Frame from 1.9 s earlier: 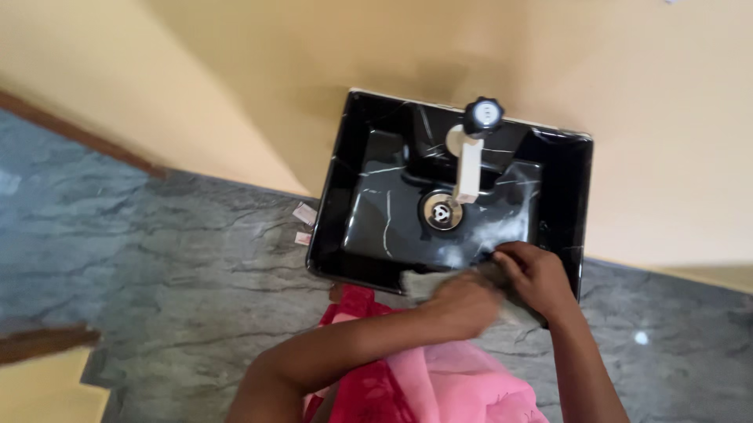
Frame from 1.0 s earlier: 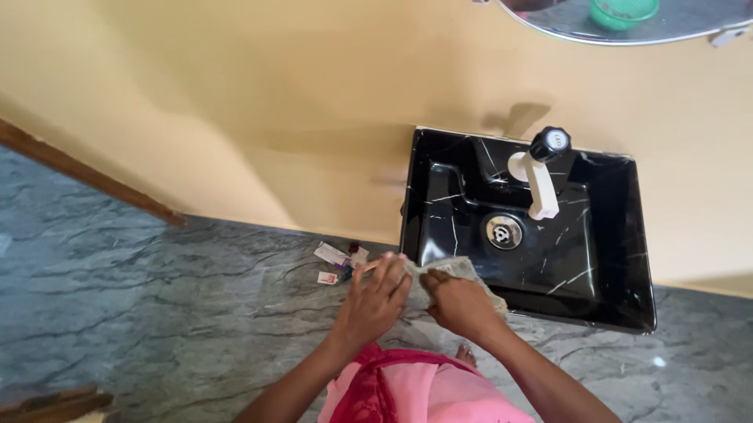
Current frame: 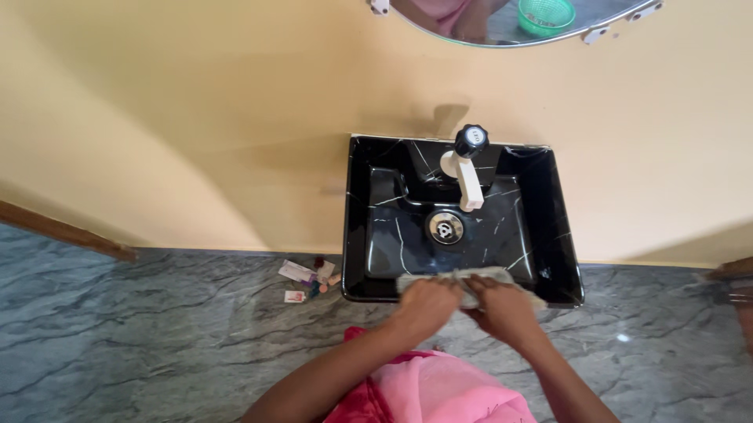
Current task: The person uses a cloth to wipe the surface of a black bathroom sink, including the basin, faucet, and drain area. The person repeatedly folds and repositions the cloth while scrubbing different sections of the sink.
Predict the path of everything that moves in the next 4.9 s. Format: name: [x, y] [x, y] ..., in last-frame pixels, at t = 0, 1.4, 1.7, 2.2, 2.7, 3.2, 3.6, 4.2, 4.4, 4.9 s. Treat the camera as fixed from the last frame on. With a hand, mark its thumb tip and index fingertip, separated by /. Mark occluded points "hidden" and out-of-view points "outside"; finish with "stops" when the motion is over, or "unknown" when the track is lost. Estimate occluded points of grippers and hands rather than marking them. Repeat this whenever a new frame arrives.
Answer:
grey cleaning cloth: [468, 287] [427, 292] [388, 265] [376, 193] [380, 230] [381, 210] [381, 193] [404, 235] [405, 232] [418, 249]
left hand: [447, 299]/[450, 294] [413, 302]/[412, 293] [377, 290]/[372, 260] [372, 190]/[363, 157] [367, 241]/[365, 200] [377, 219]/[373, 190] [387, 212]/[384, 178] [415, 254]/[401, 210] [416, 243]/[402, 202] [426, 269]/[415, 225]
right hand: [464, 311]/[465, 276] [424, 326]/[432, 278] [377, 287]/[372, 267] [378, 205]/[377, 174] [386, 265]/[382, 220] [382, 236]/[378, 199] [388, 228]/[387, 192] [406, 265]/[408, 223] [404, 260]/[408, 218] [426, 274]/[424, 239]

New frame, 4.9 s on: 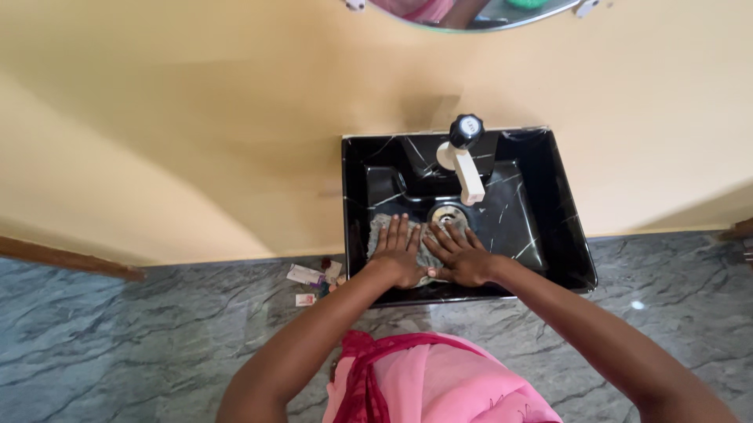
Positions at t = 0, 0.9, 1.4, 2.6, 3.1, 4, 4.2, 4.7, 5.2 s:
grey cleaning cloth: [420, 247] [466, 229] [503, 194] [539, 279] [406, 294] [501, 283] [538, 275] [521, 278] [416, 285]
left hand: [431, 267]/[415, 222] [463, 267]/[454, 225] [503, 238]/[492, 200] [530, 311]/[537, 284] [382, 317]/[389, 296] [504, 301]/[504, 296] [548, 294]/[543, 292] [515, 295]/[514, 290] [406, 310]/[407, 297]
right hand: [431, 271]/[425, 235] [465, 260]/[461, 227] [495, 219]/[497, 177] [567, 298]/[564, 277] [414, 312]/[425, 295] [510, 307]/[519, 292] [549, 300]/[553, 285] [519, 296]/[530, 279] [421, 305]/[430, 291]

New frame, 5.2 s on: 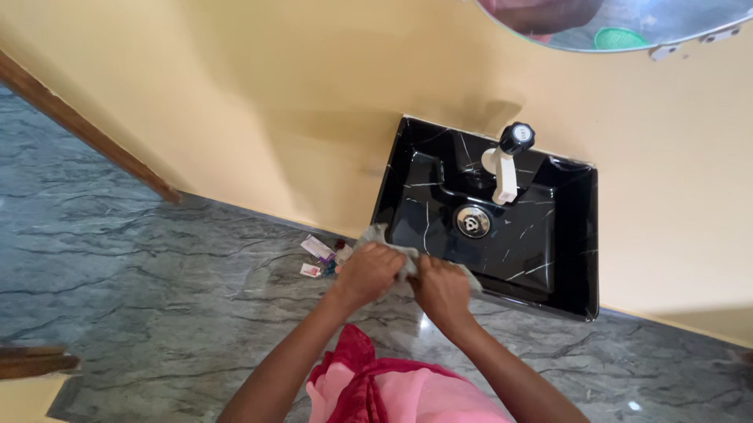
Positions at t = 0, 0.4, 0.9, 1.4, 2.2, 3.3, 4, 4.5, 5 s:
grey cleaning cloth: [412, 258] [420, 261] [521, 283] [516, 293] [409, 264] [484, 280] [424, 271] [540, 300] [463, 284]
left hand: [396, 276]/[400, 265] [415, 276]/[417, 270] [522, 304]/[519, 300] [499, 304]/[502, 300] [397, 281]/[404, 261] [471, 298]/[481, 285] [418, 293]/[422, 270] [531, 318]/[537, 303] [450, 302]/[460, 283]
right hand: [410, 279]/[423, 269] [423, 283]/[431, 272] [521, 308]/[528, 291] [511, 307]/[523, 296] [410, 279]/[422, 265] [475, 300]/[493, 277] [423, 293]/[431, 272] [534, 321]/[545, 300] [454, 299]/[469, 291]

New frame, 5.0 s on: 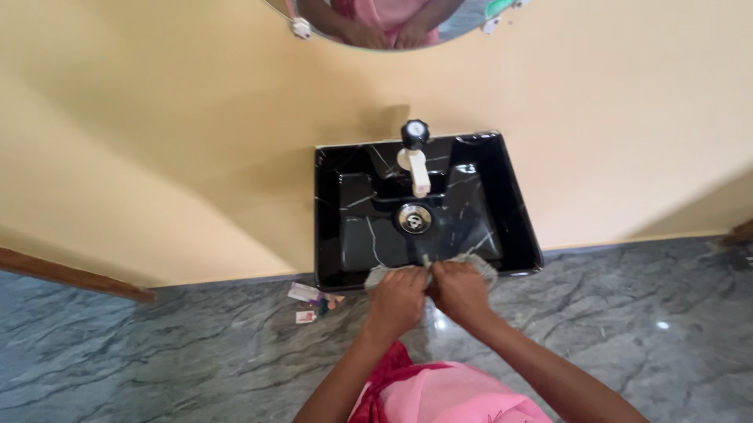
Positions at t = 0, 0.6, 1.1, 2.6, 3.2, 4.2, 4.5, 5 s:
grey cleaning cloth: [428, 273] [395, 276] [491, 260] [495, 252] [394, 268] [362, 218] [358, 203] [361, 187]
left hand: [421, 293]/[424, 273] [387, 285]/[388, 280] [491, 273]/[489, 268] [497, 268]/[493, 269] [400, 283]/[393, 269] [344, 184]/[318, 161] [345, 168]/[324, 156] [344, 186]/[328, 173]
right hand: [427, 289]/[437, 277] [398, 294]/[405, 279] [499, 282]/[503, 265] [502, 273]/[505, 257] [397, 284]/[399, 269] [361, 219]/[351, 189] [364, 207]/[352, 176] [366, 218]/[357, 188]

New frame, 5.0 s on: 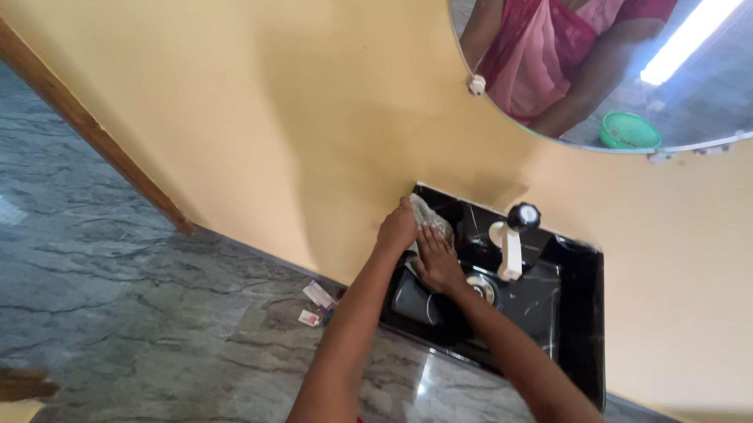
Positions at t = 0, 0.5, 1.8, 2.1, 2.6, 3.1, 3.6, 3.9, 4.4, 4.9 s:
grey cleaning cloth: [426, 229] [408, 297] [421, 228] [416, 246] [417, 288] [516, 325] [586, 386] [559, 341] [573, 280] [575, 259]
left hand: [412, 221]/[403, 202] [398, 290]/[380, 252] [418, 216]/[408, 188] [408, 248]/[397, 210] [411, 297]/[407, 266] [532, 362]/[512, 311] [626, 408]/[590, 362] [606, 367]/[597, 309] [597, 287]/[562, 258] [588, 281]/[565, 258]
right hand: [416, 260]/[421, 228] [418, 320]/[410, 305] [416, 254]/[420, 221] [407, 265]/[417, 233] [431, 321]/[427, 287] [541, 353]/[533, 323] outside/[604, 407] [563, 380]/[551, 368] [572, 304]/[561, 296] [575, 263]/[569, 265]

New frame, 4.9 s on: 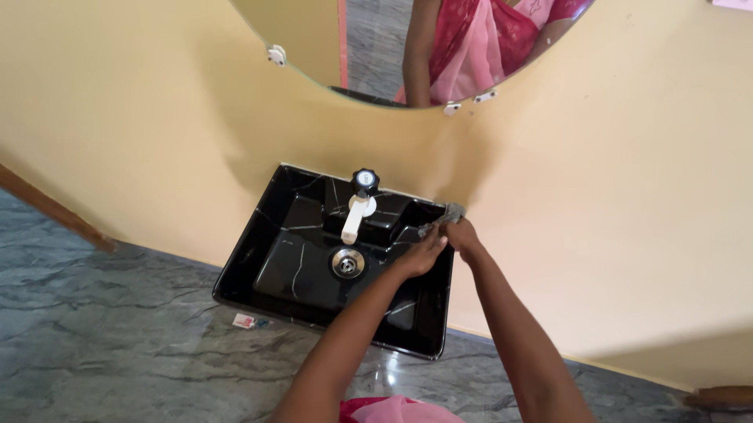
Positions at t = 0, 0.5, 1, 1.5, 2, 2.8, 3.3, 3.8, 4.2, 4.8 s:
grey cleaning cloth: [441, 221] [433, 270] [401, 339] [293, 324] [259, 308] [342, 329] [249, 299] [380, 339] [370, 348] [251, 326]
left hand: [447, 239]/[435, 222] [424, 317]/[427, 288] [370, 367]/[374, 364] [224, 356]/[233, 336] [233, 339]/[242, 302] [321, 350]/[315, 333] [228, 329]/[229, 297] [355, 362]/[366, 342] [315, 358]/[309, 356] [238, 348]/[236, 330]
right hand: [441, 225]/[441, 228] [435, 284]/[435, 275] [403, 366]/[433, 338] [300, 340]/[305, 326] [265, 327]/[269, 317] [341, 349]/[349, 334] [256, 320]/[256, 310] [397, 377]/[388, 342] [363, 373]/[365, 349] [282, 346]/[252, 328]

